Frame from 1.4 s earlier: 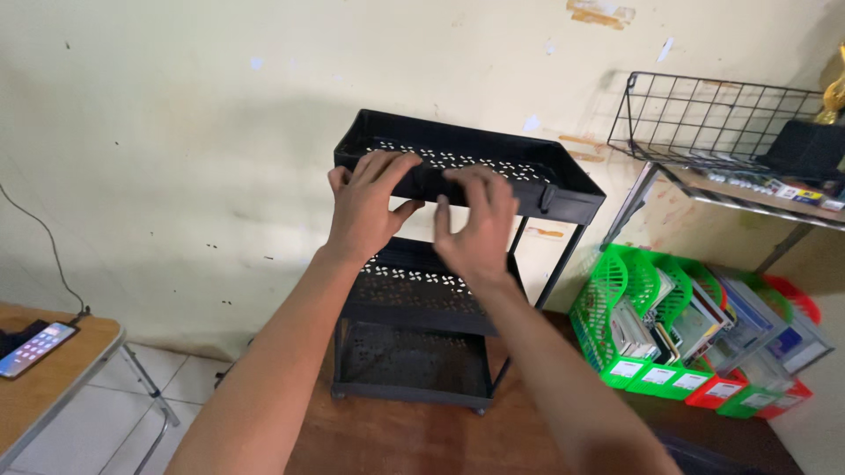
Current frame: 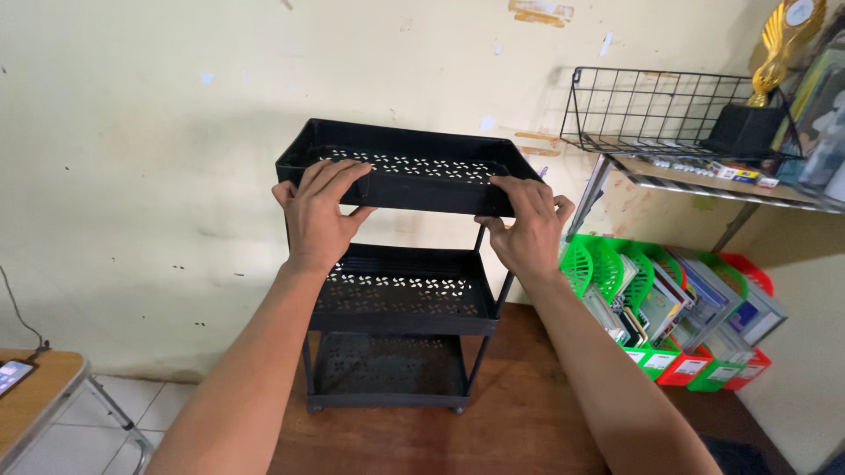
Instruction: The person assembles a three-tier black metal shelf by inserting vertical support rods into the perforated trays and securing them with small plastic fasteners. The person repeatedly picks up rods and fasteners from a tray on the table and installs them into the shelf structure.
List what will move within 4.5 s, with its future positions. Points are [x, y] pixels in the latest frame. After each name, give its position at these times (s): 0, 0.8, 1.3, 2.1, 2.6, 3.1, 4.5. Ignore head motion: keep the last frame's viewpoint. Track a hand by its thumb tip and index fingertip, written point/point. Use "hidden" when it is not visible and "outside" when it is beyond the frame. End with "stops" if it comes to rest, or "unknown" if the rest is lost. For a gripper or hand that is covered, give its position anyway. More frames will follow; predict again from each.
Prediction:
black three-tier shelf: [399, 274] [402, 268] [404, 271] [379, 284] stops
left hand: [376, 209]/[366, 168] [355, 211]/[372, 160] [360, 229]/[367, 158] [485, 376]/[496, 335] [630, 446]/[640, 404] outside/[651, 452] outside/[619, 469]
right hand: [479, 218]/[497, 181] [490, 224]/[502, 173] [491, 223]/[504, 165] [553, 357]/[554, 323] [693, 448]/[692, 415] outside outside

